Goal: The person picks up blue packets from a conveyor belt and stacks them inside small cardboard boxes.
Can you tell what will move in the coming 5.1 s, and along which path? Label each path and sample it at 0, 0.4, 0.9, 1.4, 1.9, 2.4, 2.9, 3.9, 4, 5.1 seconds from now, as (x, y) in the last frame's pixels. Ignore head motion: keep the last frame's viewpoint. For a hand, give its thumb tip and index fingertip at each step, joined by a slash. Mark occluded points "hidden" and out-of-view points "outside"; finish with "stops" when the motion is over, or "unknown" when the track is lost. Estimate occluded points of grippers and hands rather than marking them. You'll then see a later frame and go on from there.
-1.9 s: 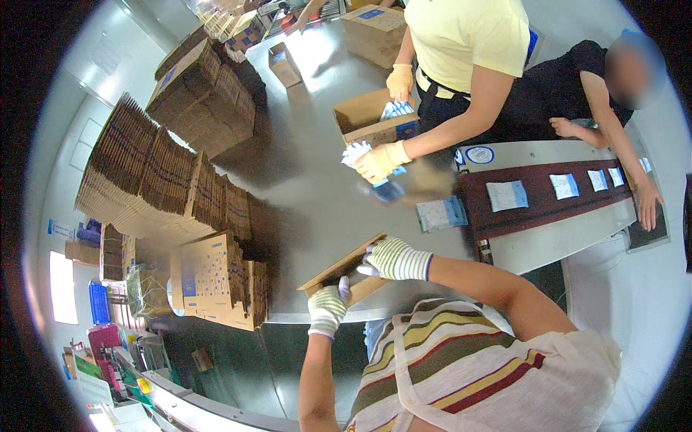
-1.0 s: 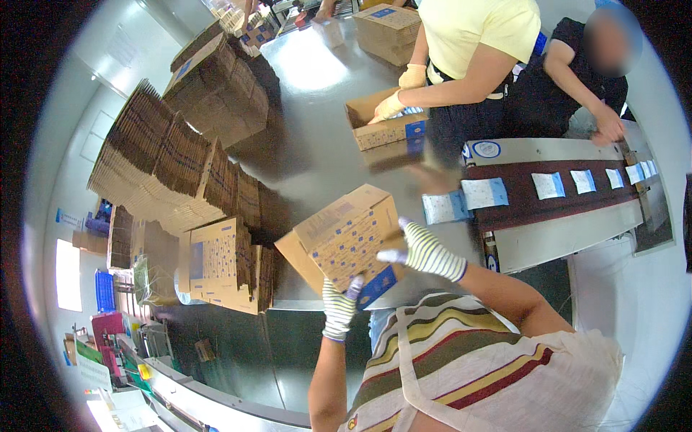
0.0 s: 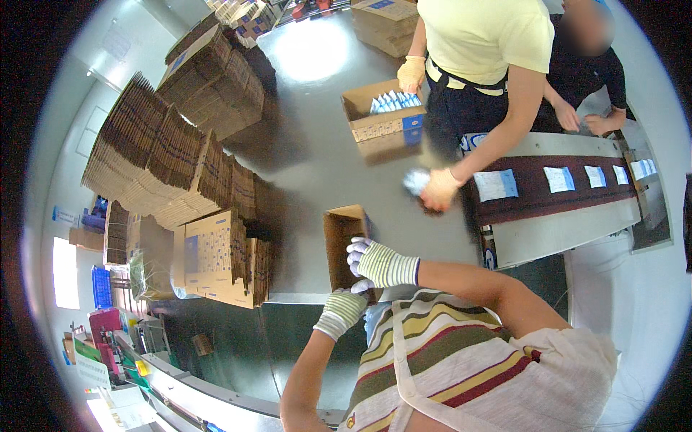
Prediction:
small brown cardboard box with blue print: (347, 246) (338, 245) (339, 244) (339, 243) (338, 256) (338, 256) (342, 254) (340, 248) (337, 249) (354, 282)
bunch of blue and white packets: hidden (443, 199) (443, 199) (443, 199) (443, 199) (443, 199) (448, 200) (347, 277) (345, 278) (384, 302)
left hand: (361, 303)/(358, 302) (369, 298)/(367, 300) (373, 298)/(368, 299) (372, 297)/(369, 298) (372, 298)/(363, 295) (376, 299)/(366, 295) (374, 299)/(366, 297) (387, 293)/(386, 286) (384, 299)/(383, 287) (370, 277)/(367, 276)
right hand: (357, 292)/(357, 270) (358, 296)/(350, 280) (359, 296)/(353, 279) (360, 294)/(354, 279) (402, 254)/(402, 239) (474, 179)/(474, 170) (453, 201)/(446, 186) (362, 270)/(353, 254) (355, 264)/(351, 258) (402, 272)/(401, 248)

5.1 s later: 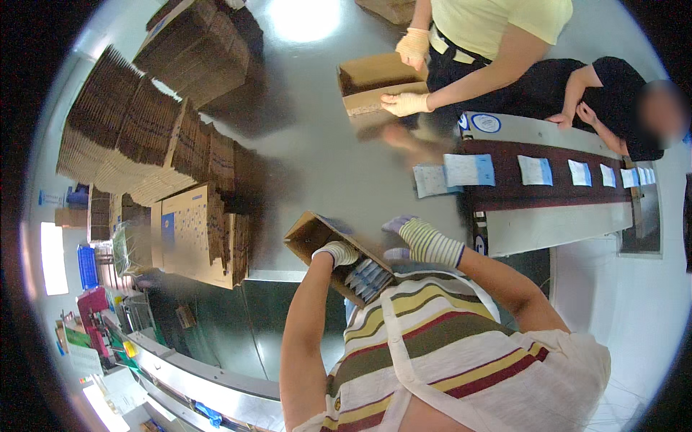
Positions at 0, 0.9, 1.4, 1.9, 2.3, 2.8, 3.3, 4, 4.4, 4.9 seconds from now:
small brown cardboard box with blue print: (336, 257) (333, 250) (330, 239) (334, 236) (339, 258) (342, 251) (340, 248) (337, 248) (335, 241) (351, 249)
bunch of blue and white packets: (435, 180) (433, 189) (352, 219) (330, 250) (342, 265) (358, 269) hidden hidden hidden hidden
bunch of blue and white packets: hidden hidden (436, 178) (436, 178) (436, 178) (436, 178) (436, 178) (429, 200) (367, 216) (323, 232)
left hand: (353, 254)/(351, 251) (374, 268)/(362, 267) (384, 270)/(377, 261) (379, 279)/(374, 269) (340, 232)/(338, 229) (357, 247)/(353, 243) (361, 257)/(351, 241) (363, 258)/(351, 242) (366, 252)/(356, 233) (372, 244)/(370, 232)
right hand: (389, 255)/(389, 227) (437, 190)/(434, 176) (359, 239)/(348, 210) (346, 235)/(342, 216) (355, 258)/(341, 228) (398, 241)/(401, 224) (451, 165)/(451, 153) (437, 210)/(436, 188) (372, 227)/(364, 212) (342, 233)/(326, 206)

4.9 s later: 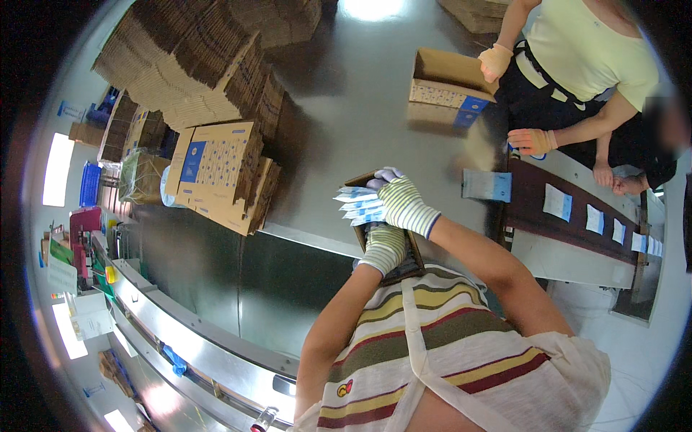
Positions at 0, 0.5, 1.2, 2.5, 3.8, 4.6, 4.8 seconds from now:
small brown cardboard box with blue print: (381, 229) (380, 223) (378, 154) outside stops
small brown cardboard box with blue print: (214, 165) (214, 165) (214, 165) (311, 180) (370, 221) (375, 213) (379, 214)
bunch of blue and white packets: (362, 204) (373, 206) (376, 144) hidden hidden hidden hidden
left hand: (401, 230)/(401, 218) (398, 251)/(393, 231) (359, 203)/(352, 191) (271, 246)/(261, 219) (329, 250)/(318, 221) (375, 221)/(358, 229) (381, 225)/(375, 210)
right hand: (378, 210)/(371, 180) (406, 232)/(410, 203) (379, 215)/(382, 211) (416, 176)/(412, 162) (409, 219)/(419, 194) (407, 223)/(410, 209) (405, 225)/(409, 202)

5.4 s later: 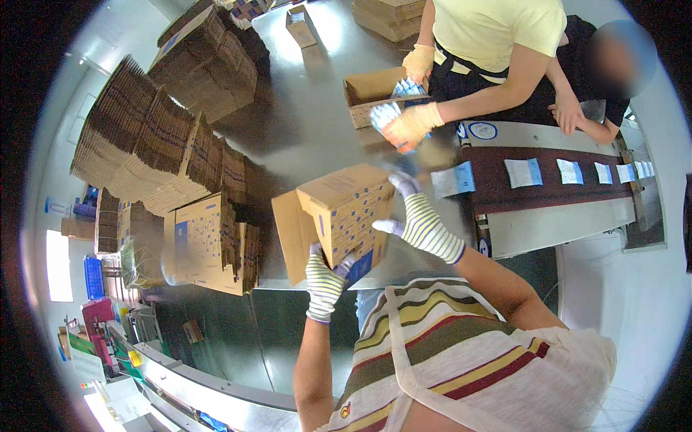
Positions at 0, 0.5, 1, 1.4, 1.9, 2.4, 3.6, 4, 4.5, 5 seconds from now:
small brown cardboard box with blue print: (337, 219) (356, 237) (355, 243) (350, 234) (334, 227) (332, 228) (331, 225) (314, 238) stops
left hand: (354, 256)/(338, 240) (364, 271)/(367, 261) (313, 288)/(310, 268) (350, 289)/(347, 287) (367, 279)/(362, 278) (365, 280)/(361, 275) (355, 282)/(354, 272) (350, 281)/(342, 280) stops
right hand: (378, 221)/(395, 176) (360, 259)/(358, 241) (362, 265)/(361, 256) (351, 260)/(351, 246) (351, 284)/(341, 269) (351, 284)/(340, 272) (343, 279)/(335, 264) (394, 238)/(395, 226) (537, 166)/(534, 156) (497, 172)/(489, 166)

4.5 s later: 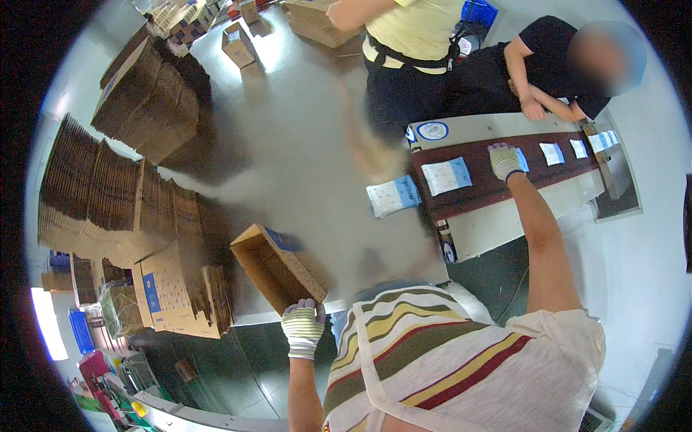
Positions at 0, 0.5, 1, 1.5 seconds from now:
small brown cardboard box with blue print: (278, 270) (277, 270) (277, 270) (286, 259)
bunch of blue and white packets: (393, 195) (393, 195) (387, 219) (313, 263)
left hand: (320, 306)/(313, 308) (320, 307)/(314, 309) (321, 305)/(314, 306) (343, 305)/(340, 290)
right hand: (494, 158)/(490, 148) (453, 171)/(444, 166) (393, 226)/(392, 207) (324, 277)/(310, 257)

